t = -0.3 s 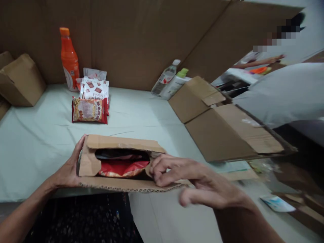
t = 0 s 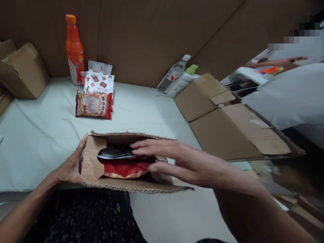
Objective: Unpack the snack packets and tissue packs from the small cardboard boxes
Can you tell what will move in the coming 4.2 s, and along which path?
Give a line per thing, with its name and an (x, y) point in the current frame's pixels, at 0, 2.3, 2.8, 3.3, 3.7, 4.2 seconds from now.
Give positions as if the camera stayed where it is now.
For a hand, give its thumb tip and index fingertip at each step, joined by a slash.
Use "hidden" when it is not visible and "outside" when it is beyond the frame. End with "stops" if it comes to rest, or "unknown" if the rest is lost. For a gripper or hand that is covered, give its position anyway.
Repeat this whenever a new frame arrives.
small cardboard box: (127, 164) hidden (1, 91) stops
long cardboard box: (238, 134) (238, 134) (218, 132) (125, 168) (121, 182) (111, 168)
red snack packet: (127, 169) (92, 85) stops
white snack packet: (116, 155) (88, 73) stops
purple tissue pack: hidden hidden hidden (113, 150) (112, 160) (98, 161)
purple tissue pack: hidden hidden hidden (136, 170) (127, 167) (115, 163)
right hand: (148, 167)/(130, 156) (202, 120)/(204, 111) (233, 127)/(236, 132) (161, 205)/(147, 200) (145, 196)/(127, 197) (117, 175)/(107, 148)

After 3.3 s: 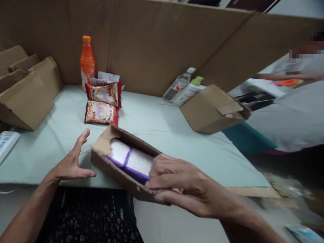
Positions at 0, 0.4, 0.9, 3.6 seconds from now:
long cardboard box: (129, 167) (116, 174) (111, 164) hidden
purple tissue pack: (118, 153) (116, 163) (103, 162) (135, 112)
purple tissue pack: (139, 165) (131, 164) (120, 163) (135, 128)
left hand: (95, 173)/(86, 130) (98, 174)/(99, 130) (87, 174)/(83, 132) unknown
right hand: (161, 195)/(149, 194) (147, 189)/(130, 192) (121, 175)/(113, 149) (141, 134)/(149, 125)

